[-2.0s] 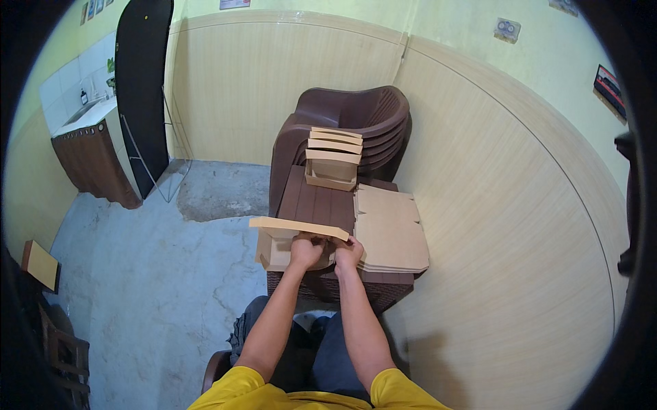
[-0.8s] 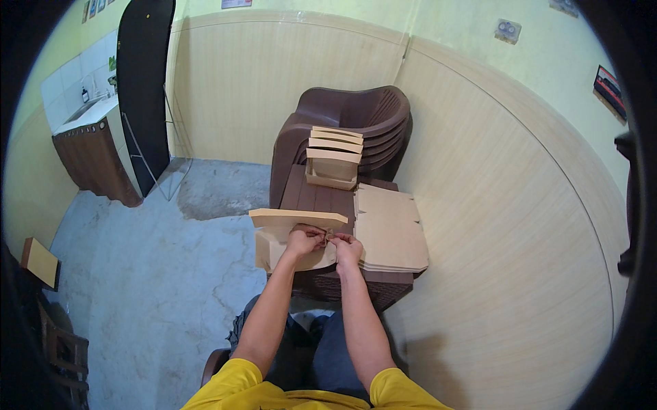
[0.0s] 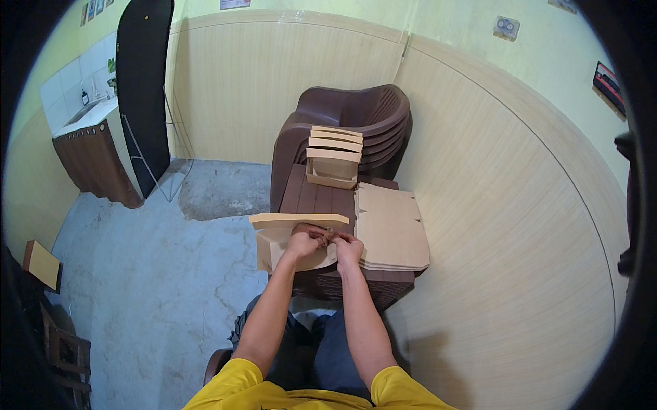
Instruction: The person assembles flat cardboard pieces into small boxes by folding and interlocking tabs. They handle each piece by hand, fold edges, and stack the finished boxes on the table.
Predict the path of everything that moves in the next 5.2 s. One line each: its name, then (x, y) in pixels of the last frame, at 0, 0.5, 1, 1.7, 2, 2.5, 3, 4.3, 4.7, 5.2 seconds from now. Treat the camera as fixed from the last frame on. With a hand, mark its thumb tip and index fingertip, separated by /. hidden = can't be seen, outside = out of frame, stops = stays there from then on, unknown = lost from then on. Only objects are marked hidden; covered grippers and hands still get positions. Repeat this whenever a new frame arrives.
brown cardboard clamshell box: (287, 238) (287, 239) (288, 234) (290, 233) (291, 238) (305, 241) (311, 236) stops
left hand: (324, 240)/(326, 235) (325, 242)/(325, 235) (324, 233)/(326, 233) (329, 234)/(327, 234) (323, 238)/(322, 235) (259, 270)/(270, 250) (266, 245)/(253, 229) (287, 251)/(295, 237) (301, 262)/(306, 248) (287, 260)/(277, 250)
right hand: (331, 237)/(334, 233) (333, 236)/(334, 232) (331, 234)/(331, 233) (332, 236)/(329, 230) (331, 236)/(331, 230) (338, 227)/(342, 225) (294, 276)/(292, 267) (314, 231)/(320, 235) (318, 226)/(322, 228) (312, 229)/(318, 229)

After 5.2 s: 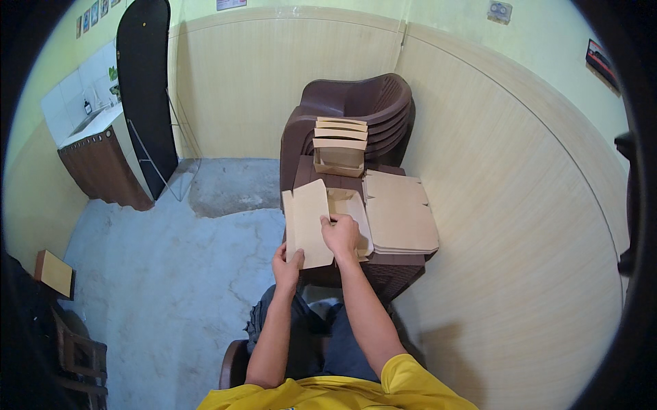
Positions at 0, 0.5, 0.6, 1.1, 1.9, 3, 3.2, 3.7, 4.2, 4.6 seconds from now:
brown cardboard clamshell box: (322, 221) (323, 224) (323, 224) (321, 220) (314, 225) (298, 229) stops
left hand: (299, 249)/(289, 240) (289, 248)/(272, 234) (310, 253)/(300, 236) (351, 258)/(349, 243) (352, 248)/(349, 242) (346, 241)/(346, 237) stops
right hand: (322, 217)/(328, 217) (362, 246)/(357, 231) (369, 249)/(363, 233) (362, 250)/(362, 245) (357, 247)/(357, 236) (353, 243)/(365, 235) (353, 243)/(366, 236) (351, 243)/(362, 236) (350, 243)/(360, 237) (348, 243)/(357, 237)

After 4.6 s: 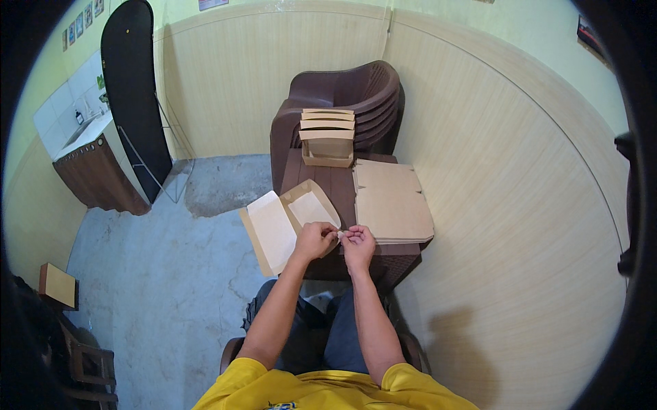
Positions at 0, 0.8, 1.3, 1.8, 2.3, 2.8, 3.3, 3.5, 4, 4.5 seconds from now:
brown cardboard clamshell box: (288, 222) (286, 229) (283, 232) (287, 237) (286, 233) (284, 234) (290, 241) (290, 239) stops
left hand: (335, 234)/(334, 231) (336, 231)/(332, 229) (336, 228)/(334, 229) (336, 231)/(333, 231) (339, 251)/(333, 234) (327, 257)/(325, 241) (325, 246)/(323, 241) stops
right hand: (340, 235)/(349, 228) (342, 230)/(351, 228) (338, 230)/(347, 232) (343, 230)/(348, 230) (344, 230)/(349, 227) (331, 238)/(337, 234) (332, 237)/(333, 231) (332, 239)/(336, 228) stops

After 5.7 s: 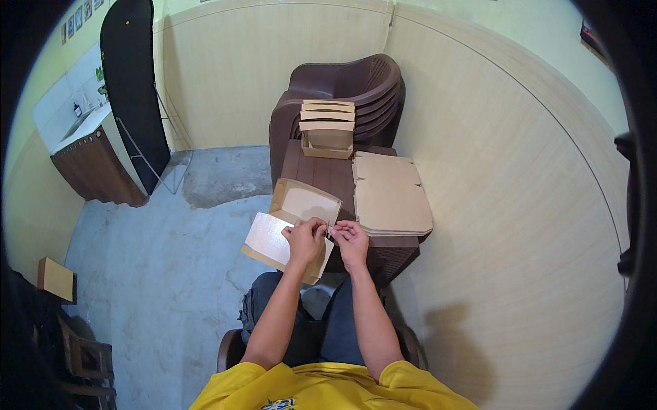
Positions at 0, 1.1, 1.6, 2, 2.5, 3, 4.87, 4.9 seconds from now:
brown cardboard clamshell box: (291, 225) (284, 223) (307, 207) (310, 206) (314, 200) (319, 201) (321, 233) (321, 233)
left hand: (325, 227)/(323, 225) (323, 233)/(322, 226) (302, 245)/(304, 242) (277, 229)/(283, 227) (283, 210)/(272, 193) (287, 213)/(285, 191) stops
right hand: (331, 230)/(337, 222) (350, 224)/(344, 217) (353, 218)/(361, 209) (338, 232)/(349, 213) (337, 215)/(350, 202) (349, 201)/(360, 186) (352, 200)/(352, 190) (352, 201)/(353, 190)

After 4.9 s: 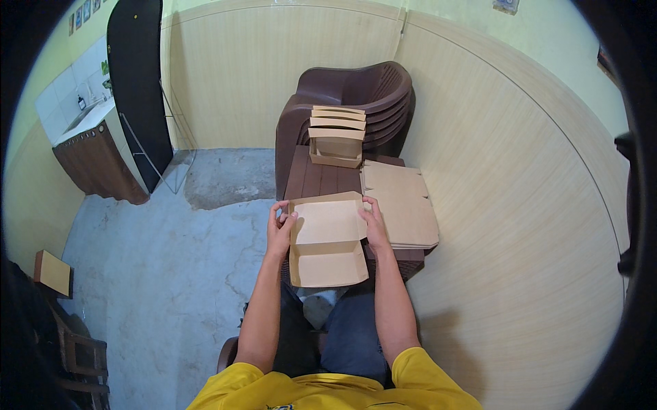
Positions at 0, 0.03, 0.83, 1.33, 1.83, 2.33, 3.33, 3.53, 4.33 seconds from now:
brown cardboard clamshell box: (326, 240) (327, 240) (325, 238) (329, 233) (327, 236) (324, 240) (344, 244) (341, 246) (338, 258)
left hand: (295, 212)/(289, 200) (296, 213)/(289, 200) (282, 211)/(286, 204) (298, 212)/(292, 203) (288, 204)/(283, 196) (328, 210)/(319, 199) (347, 221)/(347, 216) (349, 230)/(347, 225) (342, 234)/(343, 233)
right hand: (360, 208)/(360, 197) (359, 209)/(360, 198) (362, 208)/(353, 201) (359, 204)/(361, 199) (352, 209)/(355, 194) (355, 209)/(356, 201) (364, 216)/(367, 206) (358, 227)/(367, 213) (353, 238)/(363, 233)

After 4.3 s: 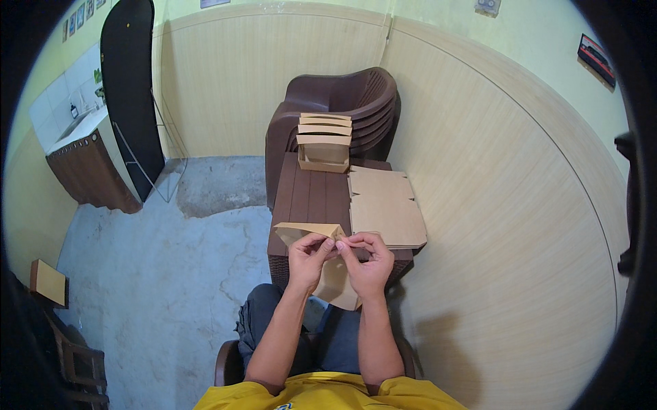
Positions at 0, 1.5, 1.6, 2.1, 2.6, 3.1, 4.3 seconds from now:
brown cardboard clamshell box: (327, 262) (329, 266) (328, 266) (331, 268) (327, 263) (314, 254) (313, 268)

